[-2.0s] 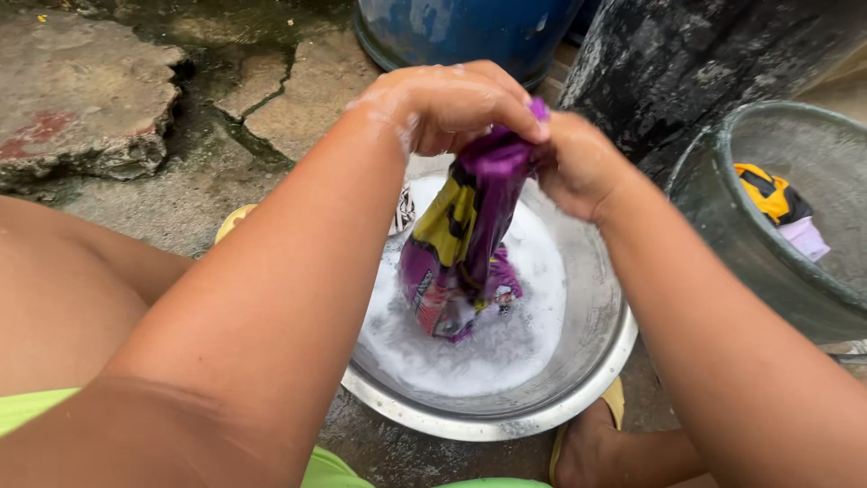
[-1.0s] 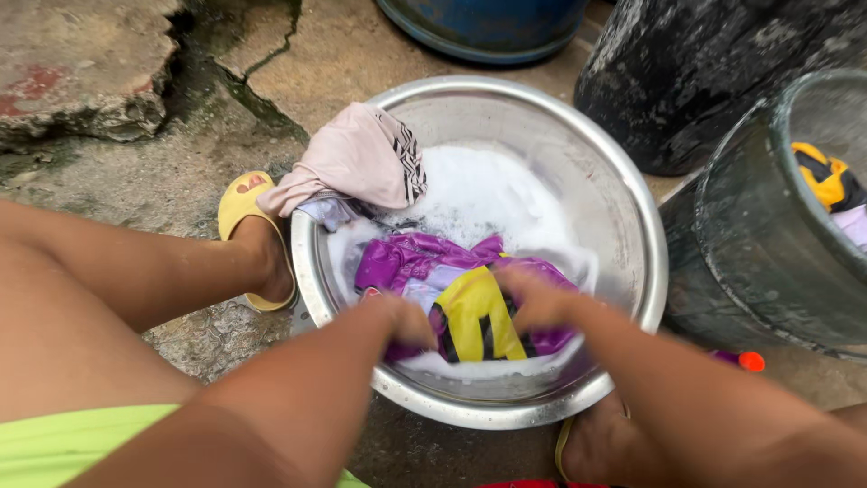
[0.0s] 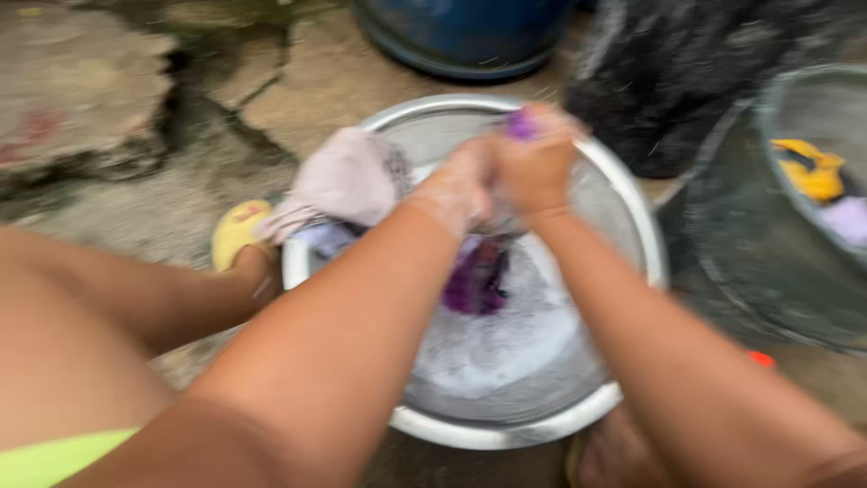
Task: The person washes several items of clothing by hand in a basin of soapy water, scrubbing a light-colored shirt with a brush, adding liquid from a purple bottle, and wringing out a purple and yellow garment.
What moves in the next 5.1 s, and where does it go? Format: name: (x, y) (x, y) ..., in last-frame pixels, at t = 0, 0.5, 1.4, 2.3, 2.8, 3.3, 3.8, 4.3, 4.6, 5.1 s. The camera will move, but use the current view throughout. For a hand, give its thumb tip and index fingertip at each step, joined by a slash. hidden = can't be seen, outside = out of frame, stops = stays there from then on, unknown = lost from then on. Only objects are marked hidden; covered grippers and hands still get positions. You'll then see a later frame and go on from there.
purple and yellow garment: (484, 251) (483, 209) (365, 211) (408, 240) (420, 244) (433, 247) (433, 252) (454, 238) stops
white scrub brush: hidden hidden (496, 210) (486, 209) (476, 209) (488, 202) (550, 193) (493, 178) (504, 183) (528, 181)
left hand: (500, 129)/(531, 148) (376, 103)/(399, 148) (376, 144)/(398, 165) (385, 209)/(419, 206) (432, 204)/(465, 207) (448, 166)/(488, 167) (439, 150)/(476, 158) (480, 229)/(489, 245) (484, 235)/(490, 251) (488, 234)/(492, 251)
right hand: (487, 125)/(500, 112) (544, 79)/(539, 77) (518, 227)/(515, 208) (526, 285)/(549, 259) (436, 196)/(462, 201) (462, 192)/(497, 195) (527, 166)/(545, 190) (487, 164)/(516, 161) (497, 176)/(530, 179) (503, 180)/(528, 180)

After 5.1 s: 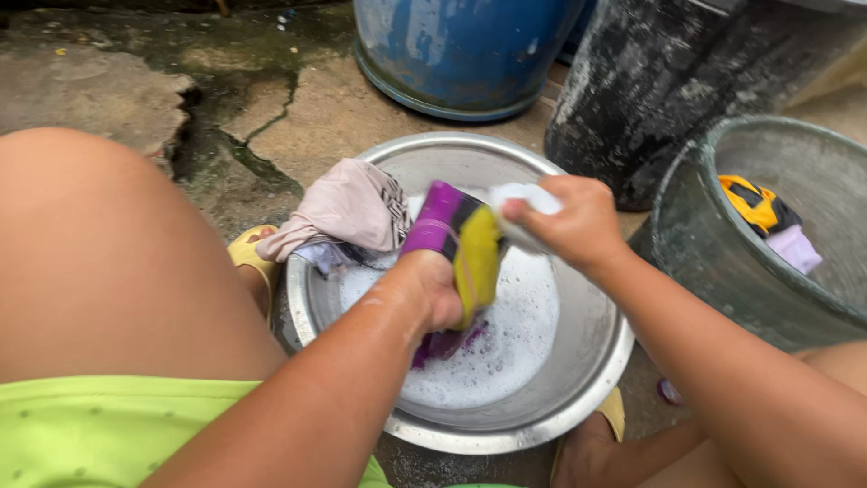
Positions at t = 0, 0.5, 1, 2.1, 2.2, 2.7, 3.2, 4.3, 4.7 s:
purple and yellow garment: (461, 264) (467, 259) (456, 264) (464, 233) (457, 231) (407, 199) (430, 258) (396, 236) (393, 216)
white scrub brush: (522, 217) (537, 225) (493, 225) (588, 261) (590, 305) (549, 308) (595, 312) (441, 273) (461, 291)
left hand: (486, 265)/(489, 281) (488, 268)/(490, 284) (493, 270)/(494, 286) (459, 184)/(496, 195) (440, 164)/(482, 173) (364, 84)/(432, 93) (373, 182)/(406, 180) (332, 163)/(416, 180) (311, 130)/(403, 145)
right hand: (500, 215)/(521, 216) (506, 216)/(526, 217) (498, 218)/(518, 220) (544, 233)/(552, 221) (537, 254)/(538, 254) (518, 270)/(511, 270) (555, 276)/(558, 283) (420, 265)/(444, 257) (440, 284)/(464, 269)

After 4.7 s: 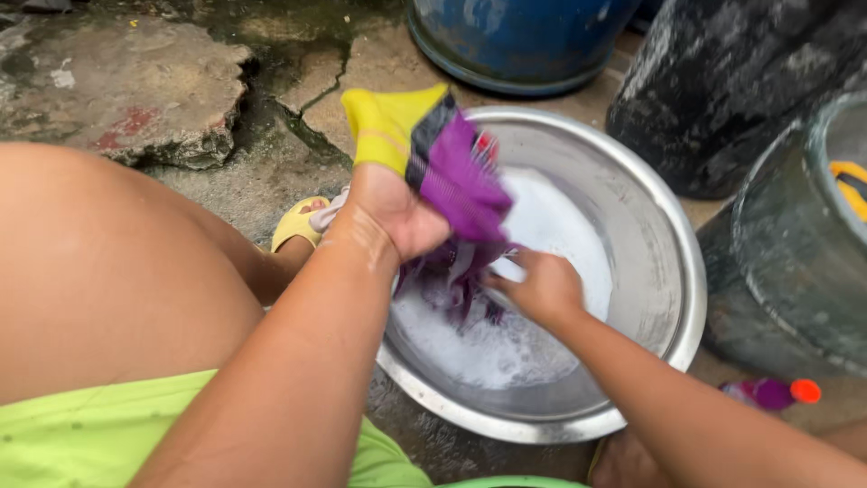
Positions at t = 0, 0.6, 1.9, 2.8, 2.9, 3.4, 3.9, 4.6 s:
purple and yellow garment: (444, 190) (460, 183) (434, 234) (474, 261) (469, 245) (475, 268) (462, 251) (455, 262)
white scrub brush: (505, 274) (584, 234) (523, 254) (529, 237) (539, 186) (484, 187) (497, 308) (518, 281)
left hand: (362, 93)/(459, 113) (363, 99)/(445, 105) (383, 139)/(452, 162) (433, 162)/(483, 169) (428, 156)/(481, 158) (444, 147)/(486, 153) (414, 185)/(440, 184) (431, 193)/(472, 205)
right hand: (485, 265)/(510, 251) (584, 197)/(573, 189) (508, 232)/(515, 246) (508, 200)/(530, 200) (515, 179)/(530, 185) (485, 191)/(507, 202) (460, 271)/(453, 262) (524, 261)/(533, 277)

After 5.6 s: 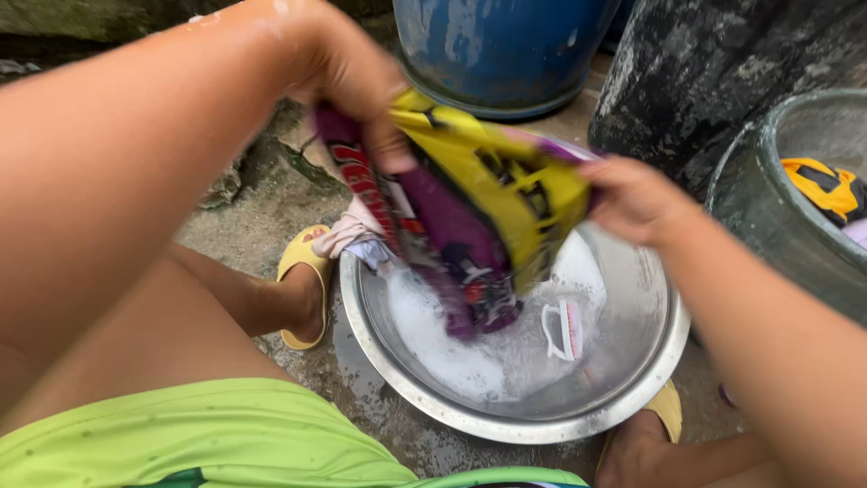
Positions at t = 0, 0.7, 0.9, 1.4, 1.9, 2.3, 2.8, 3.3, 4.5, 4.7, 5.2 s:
purple and yellow garment: (467, 203) (488, 144) (484, 168) (468, 305) (490, 230) (470, 287) (463, 313) (498, 238) (492, 221) (503, 237) (498, 266)
left hand: (408, 165)/(411, 161) outside/(378, 21) (357, 9)/(384, 45) (459, 378)/(447, 369) (498, 157)/(509, 159) (563, 164)/(574, 171) (473, 276)/(478, 290) (496, 154)/(503, 134) (504, 191)/(527, 204) (518, 170)/(550, 190) (480, 199)/(473, 233)
right hand: (576, 172)/(550, 167) (683, 31)/(655, 37) (664, 60)/(637, 68) (504, 402)/(484, 354) (549, 155)/(536, 139) (490, 187)/(498, 194) (469, 293)/(461, 305) (480, 232)/(459, 243) (511, 174)/(513, 162) (504, 176)/(510, 178) (531, 218)/(557, 186)

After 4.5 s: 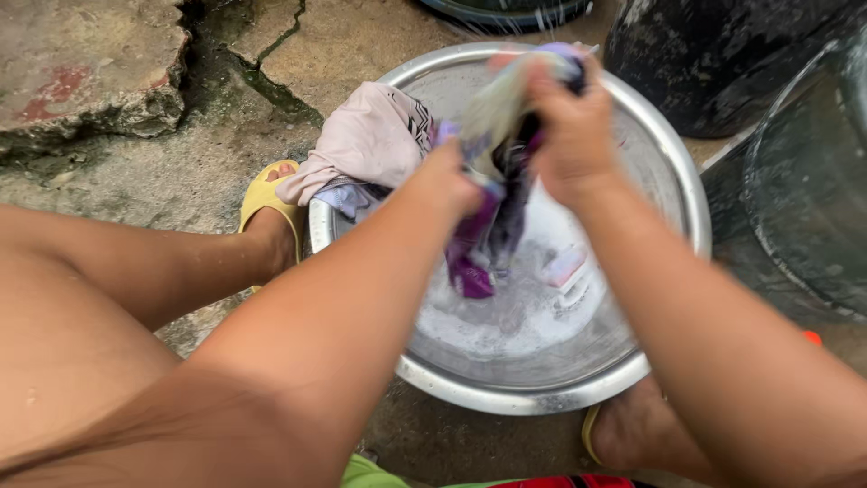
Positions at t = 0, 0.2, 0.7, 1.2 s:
purple and yellow garment: (494, 163) (506, 181) (498, 214) (495, 145)
left hand: (510, 123)/(535, 139) (528, 95)/(566, 121) (478, 133)/(468, 174) (461, 42)/(521, 68)
right hand: (522, 101)/(524, 84) (509, 103)/(517, 106) (538, 156)/(569, 114) (494, 33)/(498, 27)

